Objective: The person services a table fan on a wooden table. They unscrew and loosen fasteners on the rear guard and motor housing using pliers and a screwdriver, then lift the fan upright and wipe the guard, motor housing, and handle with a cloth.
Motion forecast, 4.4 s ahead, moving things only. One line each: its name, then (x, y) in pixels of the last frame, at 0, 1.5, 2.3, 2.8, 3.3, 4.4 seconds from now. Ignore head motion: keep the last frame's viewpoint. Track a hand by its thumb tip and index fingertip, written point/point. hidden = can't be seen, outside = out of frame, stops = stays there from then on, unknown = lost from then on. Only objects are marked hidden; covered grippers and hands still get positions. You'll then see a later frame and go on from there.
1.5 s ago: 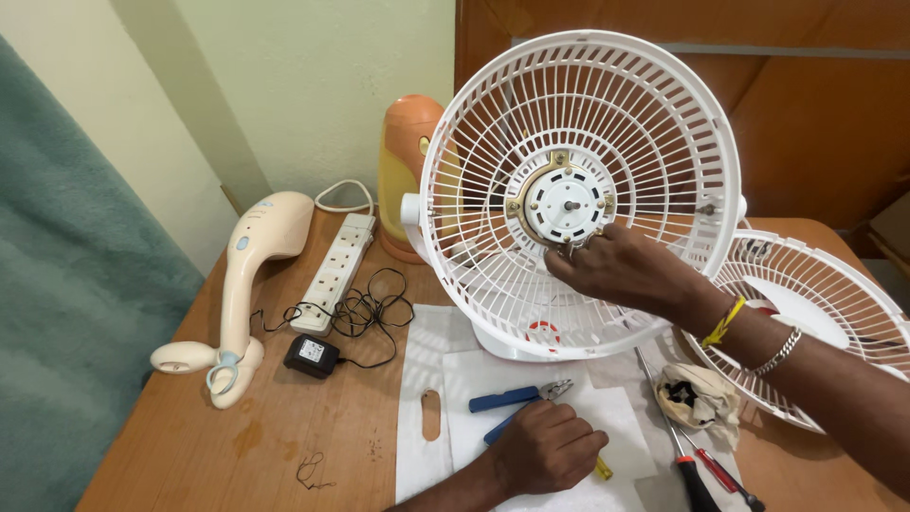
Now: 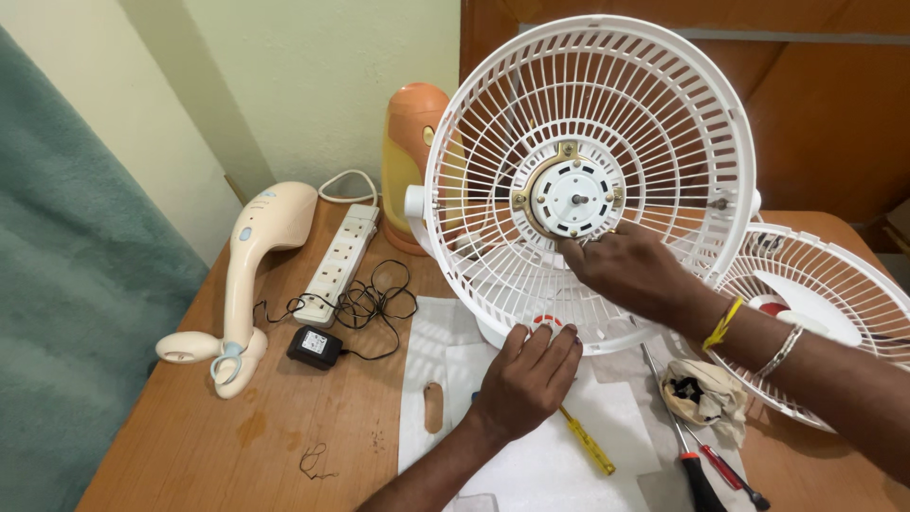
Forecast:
right hand: (587, 253)/(576, 240) (581, 261)/(561, 236) (580, 256)/(579, 246) (565, 258)/(585, 267) (588, 256)/(567, 240) (575, 262)/(573, 249)

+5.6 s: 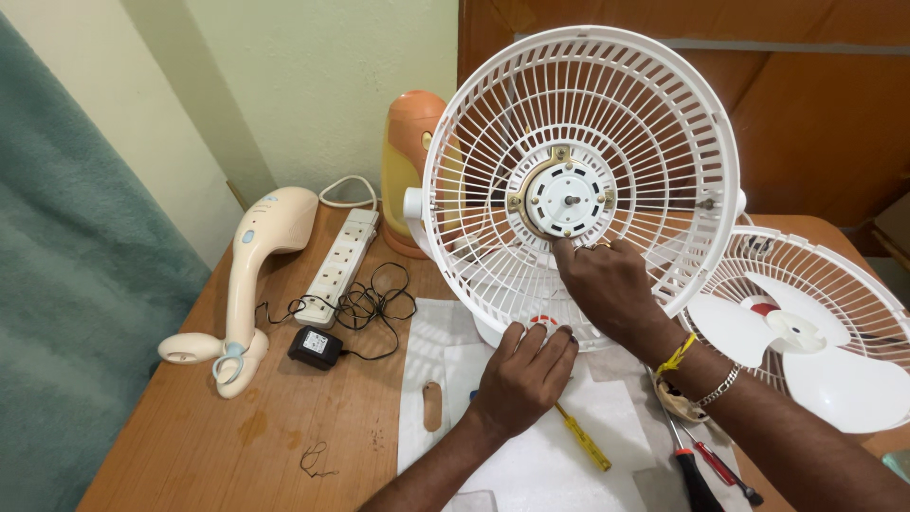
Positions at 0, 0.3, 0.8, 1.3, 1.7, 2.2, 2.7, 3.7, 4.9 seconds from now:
left hand: (562, 361)/(568, 341) (561, 360)/(567, 340) (562, 363)/(568, 341) (561, 360)/(567, 340) (570, 359)/(570, 337) (548, 250)/(552, 256) (535, 257)/(532, 265) (548, 259)/(553, 261) (549, 260)/(554, 262)

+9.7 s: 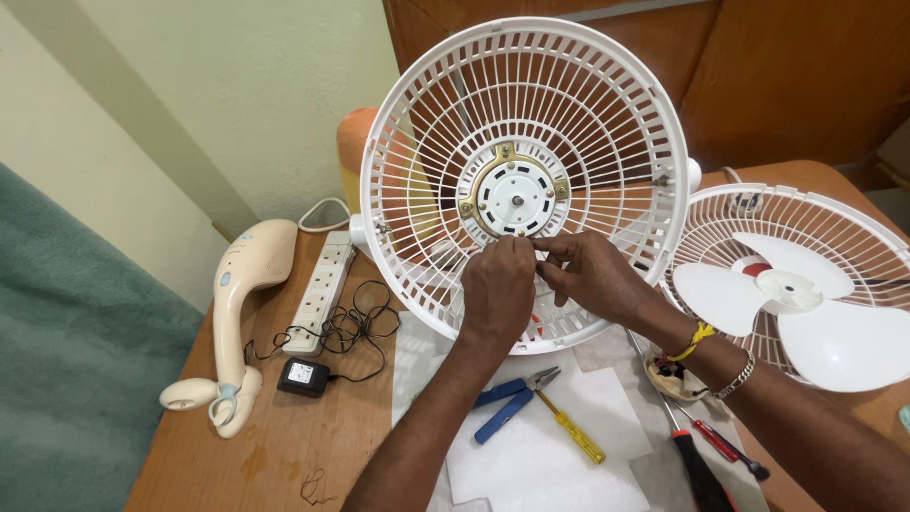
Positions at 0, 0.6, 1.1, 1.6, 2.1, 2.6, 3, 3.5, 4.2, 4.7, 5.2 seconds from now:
white table fan: (522, 189) (522, 189) (522, 189) (522, 189) (522, 189) (522, 189) (522, 189) (524, 196) (518, 217) (518, 217) (517, 205)
cream cleaning cloth: (673, 377) (673, 377) (673, 377) (673, 377) (673, 377) (673, 377) (673, 377) (673, 377) (669, 371) (704, 310) (527, 280)
blue-handled pliers: (516, 395) (516, 395) (516, 395) (516, 395) (516, 395) (516, 395) (516, 395) (516, 395) (524, 399) (454, 403) (400, 413)
left hand: (521, 260)/(524, 263) (518, 261)/(522, 261) (522, 262)/(523, 263) (517, 260)/(519, 260) (515, 261)/(519, 261) (513, 264)/(517, 263) (514, 263)/(520, 262) (563, 320)/(534, 285) (521, 421)/(502, 369) (452, 420)/(445, 405) (476, 344)/(485, 320)
right hand: (541, 268)/(524, 244) (541, 265)/(524, 242) (541, 271)/(524, 242) (571, 269)/(564, 242) (547, 261)/(533, 241) (543, 261)/(524, 245) (537, 267)/(525, 242) (568, 197)/(570, 182) (681, 373)/(671, 343) (725, 325)/(740, 306) (543, 285)/(533, 259)

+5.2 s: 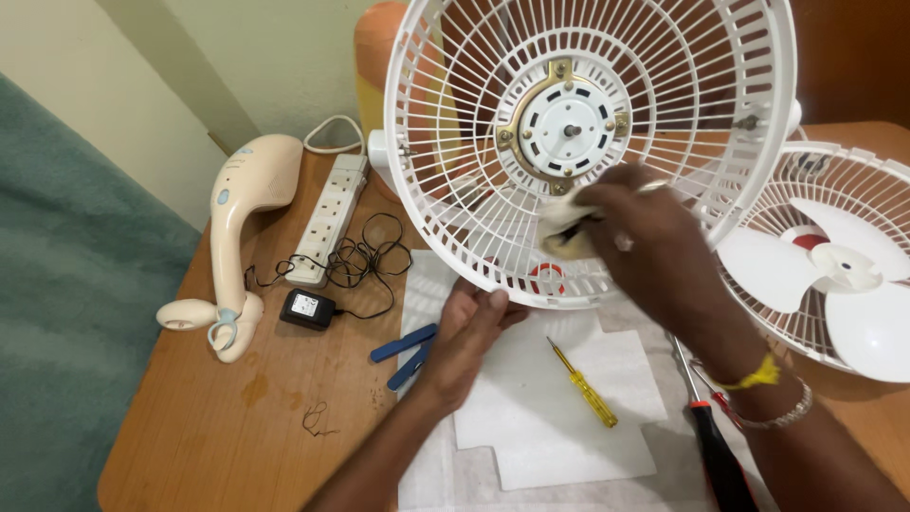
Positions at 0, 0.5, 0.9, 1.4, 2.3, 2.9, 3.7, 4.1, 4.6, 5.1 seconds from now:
white table fan: (580, 131) (578, 134) (569, 141) (569, 141) (570, 123) (590, 114) (582, 121) (591, 128) (592, 128) (590, 119)
cream cleaning cloth: (572, 225) (553, 284) (714, 407) (627, 459) (806, 365) (501, 194) (459, 216) (471, 34) (411, 39) outside
blue-handled pliers: (409, 351) (409, 351) (414, 349) (612, 404) (736, 340) hidden hidden hidden hidden (738, 350)
left hand: (498, 289)/(508, 265) (502, 295)/(505, 268) (435, 341)/(440, 331) (579, 404)/(578, 364) (503, 223)/(492, 203) (359, 107)/(352, 69) (351, 113)/(398, 68) (413, 101)/(405, 61) (411, 97)/(402, 57) (414, 115)/(407, 72)
right hand: (582, 232)/(575, 202) (564, 293)/(542, 270) (667, 358)/(651, 333) (593, 438)/(606, 376) (829, 328)/(793, 304) (538, 212)/(510, 183) (478, 238)/(472, 224) (493, 72)/(475, 16) (438, 74)/(426, 28) outside

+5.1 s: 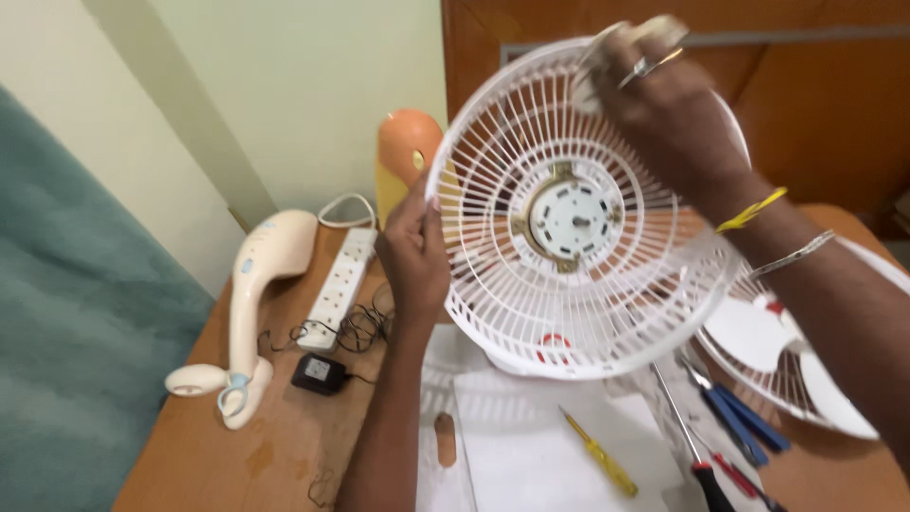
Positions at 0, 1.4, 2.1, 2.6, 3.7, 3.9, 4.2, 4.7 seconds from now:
cream cleaning cloth: (611, 60) (617, 220) (548, 212) (639, 229) (624, 247) (646, 162) (531, 200) (595, 198)
right hand: (626, 99)/(616, 66) (640, 239)/(634, 217) (573, 248)/(547, 207) (673, 249)/(662, 218) (644, 268)/(643, 237) (657, 186)/(653, 156) (545, 234)/(503, 216) (621, 225)/(613, 210)

